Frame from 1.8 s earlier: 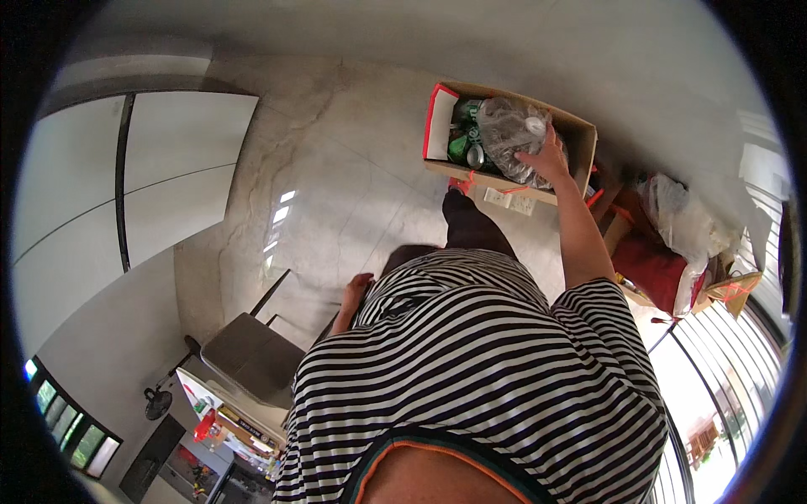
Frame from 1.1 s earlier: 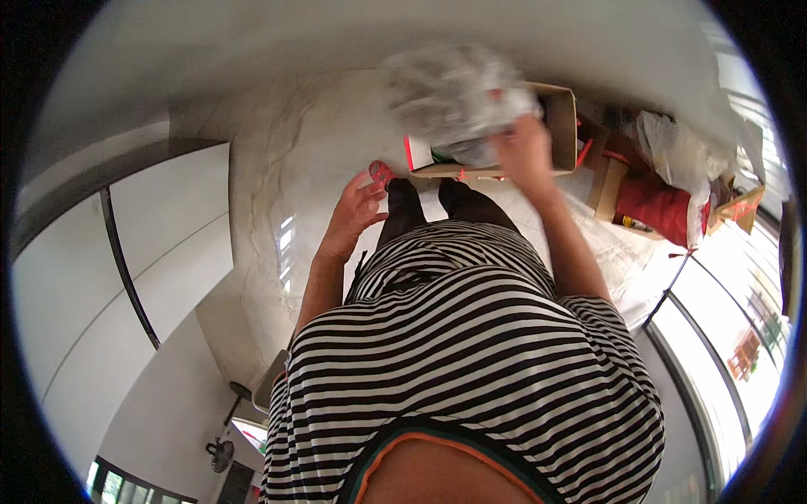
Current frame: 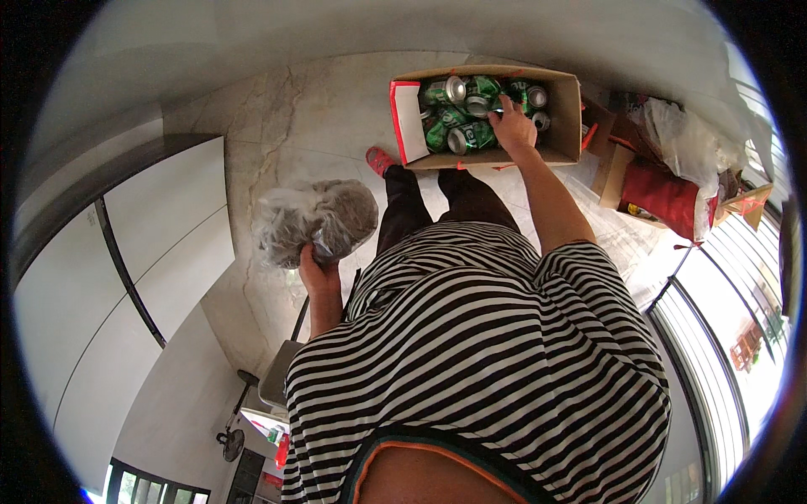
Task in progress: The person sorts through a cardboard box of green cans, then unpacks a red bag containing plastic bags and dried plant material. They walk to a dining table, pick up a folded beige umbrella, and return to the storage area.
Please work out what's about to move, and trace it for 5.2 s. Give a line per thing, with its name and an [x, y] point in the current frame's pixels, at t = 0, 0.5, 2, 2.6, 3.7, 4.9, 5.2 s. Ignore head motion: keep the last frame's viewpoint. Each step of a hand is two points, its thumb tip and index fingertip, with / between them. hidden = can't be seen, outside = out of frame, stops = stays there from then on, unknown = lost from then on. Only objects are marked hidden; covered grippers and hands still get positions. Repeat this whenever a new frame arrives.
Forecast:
green beer can: [470, 137] [470, 137] [462, 138] [490, 127] [524, 102] stops
dented green beer can: hidden hidden hidden hidden [470, 108] [534, 96] [534, 96]
left hand: [308, 243]/[312, 233] [312, 235]/[317, 224] [318, 236]/[323, 227] [324, 236]/[324, 227] [323, 247]/[325, 238] [323, 245]/[325, 237] [327, 251]/[328, 242]
right hand: [492, 116]/[507, 97] [541, 135]/[556, 116] [466, 129]/[466, 104] [512, 121]/[510, 111] [460, 131]/[443, 105] [461, 122]/[451, 99] [423, 126]/[416, 102]

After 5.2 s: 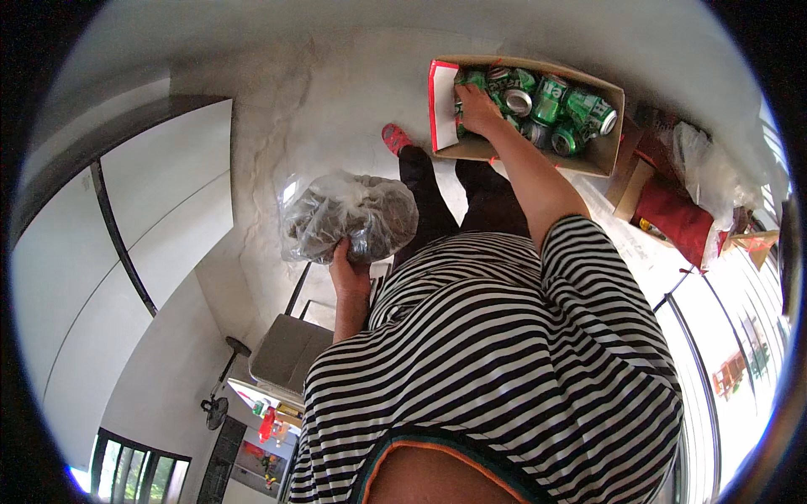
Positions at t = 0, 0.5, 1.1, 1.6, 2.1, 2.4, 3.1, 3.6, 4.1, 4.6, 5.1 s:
green beer can: [595, 123] [595, 123] [595, 123] [595, 123] [595, 123] [595, 123] [595, 123] [595, 123] [573, 113] [570, 101] [570, 101]
dented green beer can: [590, 111] [590, 111] [590, 111] [590, 111] [572, 104] [485, 111] [509, 125] stops
green beer can: hidden [472, 105] [507, 109] [514, 160] stops
green beer can: hidden hidden hidden hidden hidden [566, 145] [564, 140] [491, 102] [466, 84] stops
green beer can: hidden hidden hidden hidden hidden hidden hidden hidden hidden [578, 144] [559, 128]
right hand: [463, 115]/[458, 89] [466, 122]/[467, 94] [513, 123]/[533, 111] [507, 121]/[505, 90] [572, 128]/[589, 95] [480, 138]/[504, 106] [565, 138]/[564, 130] [522, 113]/[520, 99] [583, 124]/[584, 100] [584, 129]/[578, 115] [543, 132]/[560, 102]

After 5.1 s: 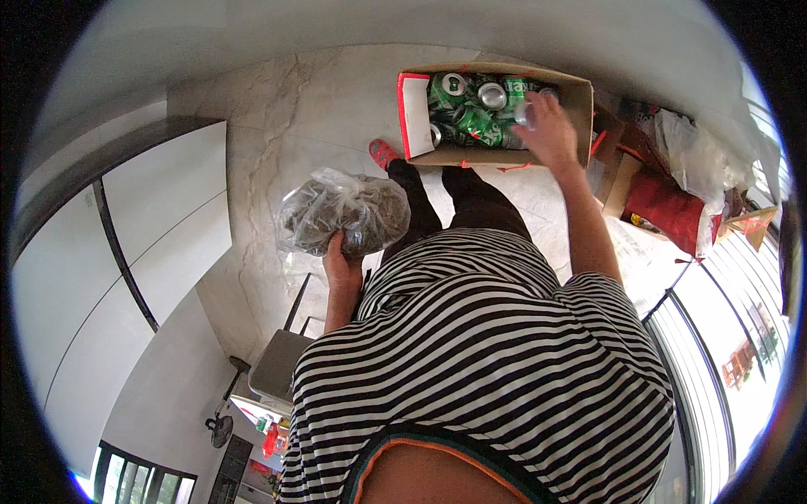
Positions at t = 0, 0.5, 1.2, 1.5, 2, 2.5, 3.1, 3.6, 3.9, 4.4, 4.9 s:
knotted clear plastic bag of dried brown material: [344, 213] [343, 215] [344, 211] [344, 209] [344, 221] [344, 208] [343, 217] [354, 198] [367, 183] [391, 173] [513, 122]
green beer can: [516, 94] [516, 94] [522, 100] [546, 115] [561, 130] stops
dented green beer can: [480, 125] [480, 125] [480, 125] [480, 125] [480, 125] [480, 125] [477, 111] [534, 134] hidden hidden hidden
green beer can: [528, 116] [475, 130] stops
crushed green beer can: [492, 97] [492, 97] [492, 97] [492, 97] [492, 91] [553, 133] [544, 119] stops
left hand: [337, 233]/[342, 224] [340, 235]/[342, 227] [337, 231]/[341, 222] [337, 228]/[342, 220] [338, 238]/[341, 231] [337, 228]/[341, 220] [339, 237]/[343, 229] [345, 225]/[350, 215] [357, 217]/[350, 198] [372, 206]/[365, 187] [368, 212]/[373, 205]
right hand: [519, 126]/[532, 96] [514, 113]/[532, 100] [521, 106]/[530, 112] [541, 135]/[571, 121] [495, 102]/[487, 77] [553, 140]/[568, 117] [467, 116]/[480, 86] [558, 124]/[583, 109] [469, 143]/[479, 97] [421, 176]/[423, 149] [527, 120]/[515, 105]

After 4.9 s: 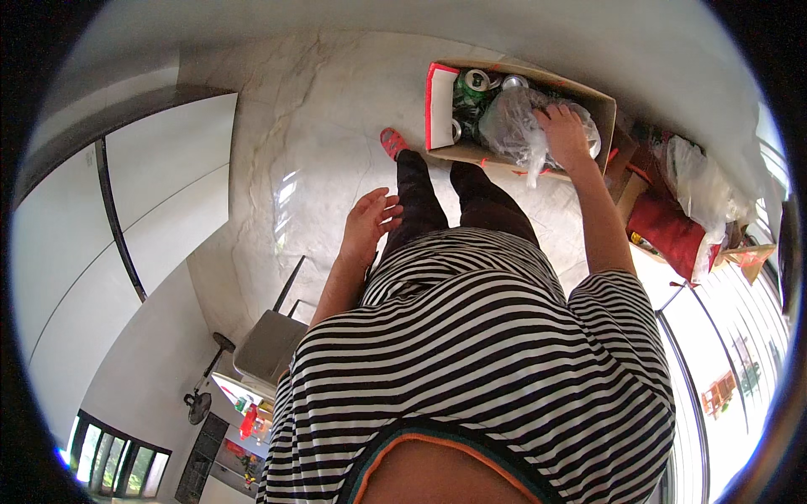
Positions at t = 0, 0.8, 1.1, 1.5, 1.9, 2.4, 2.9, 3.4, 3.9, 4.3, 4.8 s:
knotted clear plastic bag of dried brown material: [532, 126] [503, 111] [607, 122] [669, 174] [620, 144] stops
left hand: [382, 197]/[387, 190] [379, 198]/[385, 192] [391, 188]/[395, 183] [403, 184]/[408, 178] [409, 181]/[412, 178] [407, 179]/[411, 174] [412, 181]/[420, 174] [448, 258]/[444, 250] [554, 303]/[557, 297] [611, 289]/[614, 283] [698, 257]/[698, 251]
right hand: [551, 126]/[540, 109] [557, 127]/[548, 102] [646, 159]/[656, 152] [674, 199]/[681, 207] [594, 182]/[598, 176] [580, 186]/[576, 185] [510, 253]/[510, 252] [475, 295]/[478, 293] [508, 342]/[508, 337] [547, 325]/[546, 320] [602, 324]/[602, 319]

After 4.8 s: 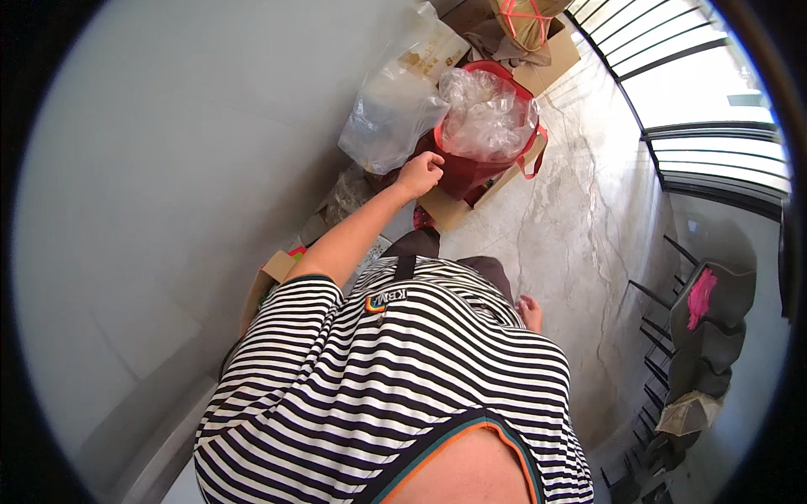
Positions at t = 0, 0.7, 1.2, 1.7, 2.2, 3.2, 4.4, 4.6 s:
crumpled clear plastic bags: [485, 116] [485, 116] [484, 133] [547, 81] [594, 81] [409, 180] [342, 217] [324, 200]
red and yellow fabric bag: hidden hidden hidden [474, 109] [474, 109] [474, 109] [466, 103] [437, 101]
left hand: [439, 173]/[440, 165] [456, 180]/[439, 161] [472, 170]/[444, 154] [466, 179]/[446, 162] [468, 179]/[448, 161] [395, 207]/[402, 196] [319, 222]/[321, 222] [341, 209]/[335, 206]
right hand: [520, 301]/[520, 295] [514, 122]/[503, 87] [480, 130]/[465, 116] [591, 70]/[586, 60] [628, 86]/[624, 78] [431, 190]/[423, 183] [479, 107]/[488, 99] [434, 155]/[437, 143]

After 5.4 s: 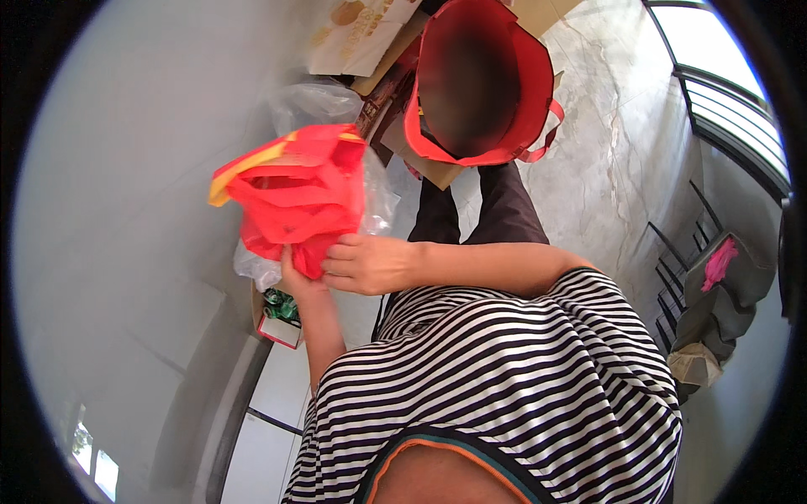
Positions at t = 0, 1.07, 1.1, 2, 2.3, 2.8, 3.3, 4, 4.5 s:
crumpled clear plastic bags: [303, 220] [325, 230] [326, 230] [364, 160] [364, 150] [336, 188] [338, 194] [177, 217] [402, 38]
red and yellow fabric bag: [296, 195] [269, 228] [271, 229] [251, 125] [256, 117] [249, 200] [258, 219] [320, 146] [506, 86]
bundle of dried plant strips: hidden hidden hidden [602, 130] [572, 85] [452, 89] [443, 95] [580, 64] [645, 110]
left hand: [283, 245]/[290, 229] [274, 271]/[276, 262] [274, 271]/[277, 263] [209, 215]/[220, 170] [243, 188]/[241, 167] [245, 246]/[248, 231] [256, 254]/[266, 234] [254, 215]/[237, 194] [445, 78]/[419, 61]
right hand: [353, 282]/[340, 274] [471, 98]/[470, 95] [471, 99]/[470, 95] [593, 136]/[595, 125] [552, 94]/[542, 89] [445, 99]/[459, 102] [433, 102]/[446, 104] [571, 84]/[573, 84] [635, 122]/[635, 124]

